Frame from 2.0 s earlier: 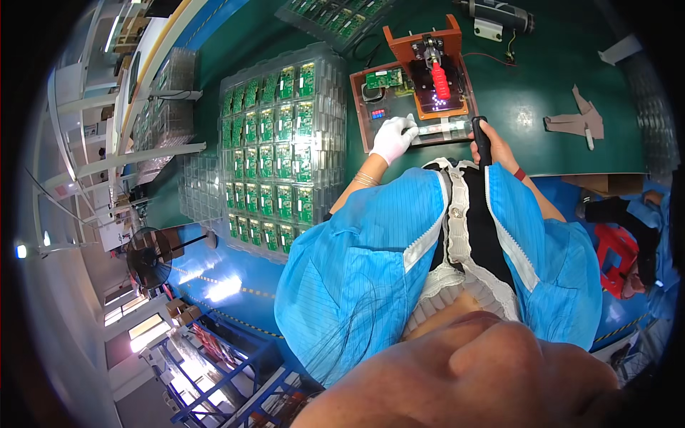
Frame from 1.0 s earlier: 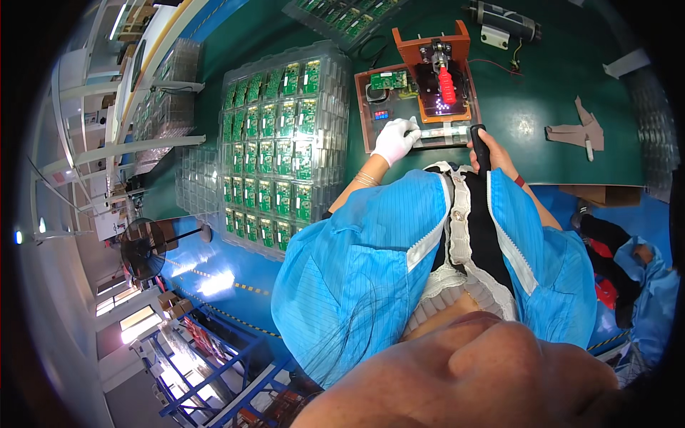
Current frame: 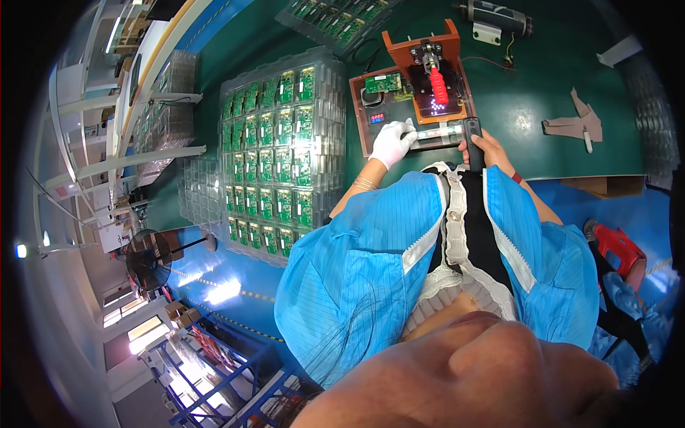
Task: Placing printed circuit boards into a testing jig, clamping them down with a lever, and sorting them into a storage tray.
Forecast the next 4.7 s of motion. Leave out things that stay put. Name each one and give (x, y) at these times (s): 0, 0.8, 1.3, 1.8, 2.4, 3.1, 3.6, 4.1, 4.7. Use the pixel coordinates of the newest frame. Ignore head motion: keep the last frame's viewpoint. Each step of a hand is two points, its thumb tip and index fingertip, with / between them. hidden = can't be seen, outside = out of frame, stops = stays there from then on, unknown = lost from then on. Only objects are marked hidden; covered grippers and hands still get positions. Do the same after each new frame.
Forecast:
black remote control: (474, 143) (474, 143) (477, 142) (495, 134) (482, 129) (480, 130) (478, 128) (479, 136) (504, 112)
left hand: (412, 137)/(411, 135) (411, 137)/(410, 134) (411, 137)/(409, 134) (412, 138)/(410, 133) (392, 141)/(390, 129) (368, 137)/(356, 128) (369, 138)/(357, 129) (371, 138)/(357, 129) (377, 139)/(356, 126)
right hand: (474, 137)/(464, 130) (474, 134)/(465, 129) (478, 130)/(465, 130) (493, 122)/(487, 117) (478, 138)/(481, 121) (477, 138)/(478, 121) (475, 136)/(476, 122) (475, 143)/(475, 128) (489, 114)/(492, 97)

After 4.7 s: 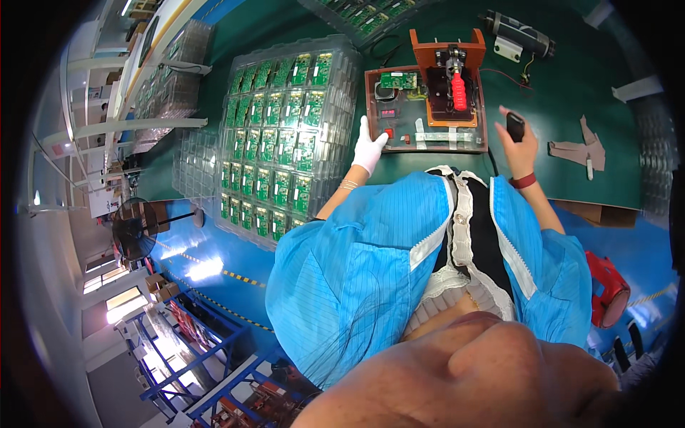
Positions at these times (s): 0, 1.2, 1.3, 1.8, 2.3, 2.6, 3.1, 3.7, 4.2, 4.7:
black remote control: (515, 126) (466, 2) (465, 1) outside outside outside outside outside (471, 5) outside
red-handled clamp lever: (459, 92) (454, 16) (455, 14) (457, 12) (468, 12) (474, 12) (479, 15) (478, 17) (466, 22) (453, 20)
green circuit board: (452, 111) hidden hidden hidden (256, 137) (220, 156) (229, 141) hidden hidden hidden
left hand: (383, 135)/(364, 119) (447, 129)/(449, 119) (448, 131)/(451, 121) (423, 129)/(435, 120) (246, 148)/(245, 132) (214, 160)/(214, 154) (222, 148)/(226, 145) (227, 143)/(228, 142) (250, 115)/(243, 116) (295, 110)/(300, 89)
right hand: (499, 126)/(505, 111) (446, 1)/outside outside outside outside (467, 1)/(463, 0) (470, 1)/(467, 1) (469, 1)/(465, 1) (456, 4)/(455, 4) (449, 5)/(449, 8)

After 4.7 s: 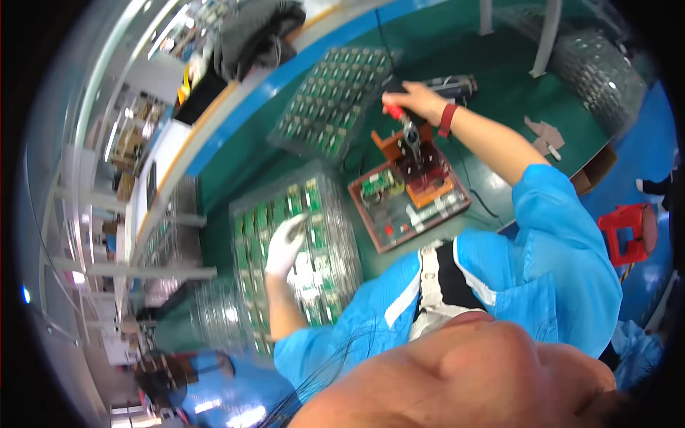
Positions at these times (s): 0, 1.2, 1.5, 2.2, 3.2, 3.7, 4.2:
red-handled clamp lever: (394, 109) (390, 115) (377, 114) (378, 113) (377, 115) (379, 115) (385, 119)
green circuit board: (298, 228) (385, 213) (377, 209) (391, 205) (432, 194) (431, 188) (425, 189)
left hand: (302, 236)/(300, 217) (382, 217)/(374, 208) (390, 211)/(368, 199) (393, 215)/(393, 196) (433, 201)/(435, 184) (428, 208)/(428, 192) (417, 216)/(414, 200)
right hand: (386, 99)/(387, 101) (392, 109)/(393, 115) (383, 108)/(386, 114) (375, 104)/(380, 111) (375, 103)/(378, 109) (375, 102)/(378, 108) (385, 115)/(387, 118)

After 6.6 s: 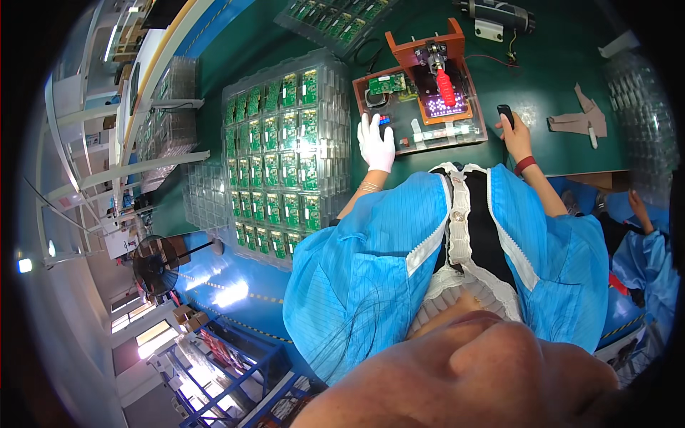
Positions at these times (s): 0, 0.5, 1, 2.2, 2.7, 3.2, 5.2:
black remote control: (505, 117) (503, 120) (503, 120) (501, 121) (501, 120) (489, 134) (498, 125)
right hand: (504, 118)/(501, 115) (501, 121)/(499, 118) (501, 121)/(499, 118) (499, 123)/(497, 118) (499, 123)/(497, 117) (484, 138)/(481, 132) (498, 128)/(495, 113)

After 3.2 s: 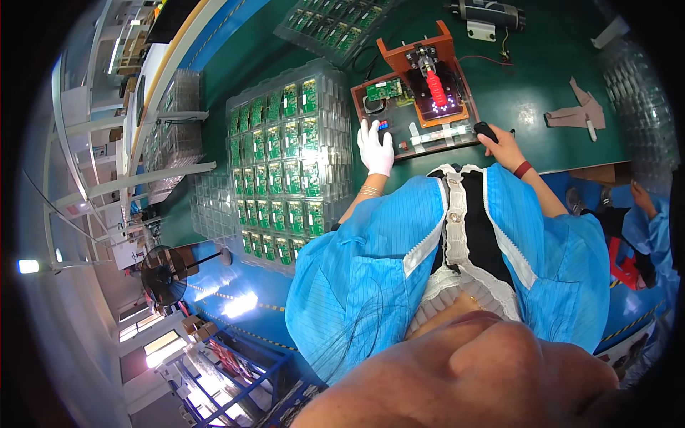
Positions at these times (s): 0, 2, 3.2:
right hand: (480, 138)/(478, 132) (494, 127)/(491, 112) (484, 131)/(482, 129)

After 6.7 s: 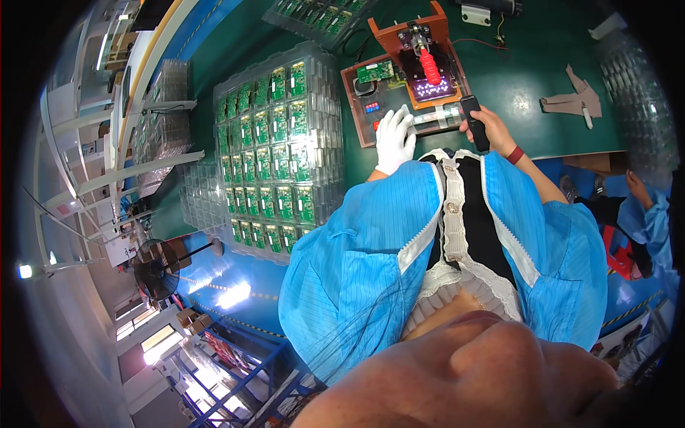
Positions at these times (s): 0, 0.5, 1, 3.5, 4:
right hand: (474, 114)/(462, 108) (478, 109)/(467, 107) (480, 109)/(469, 108) (477, 121)/(474, 107) (478, 120)/(475, 106)

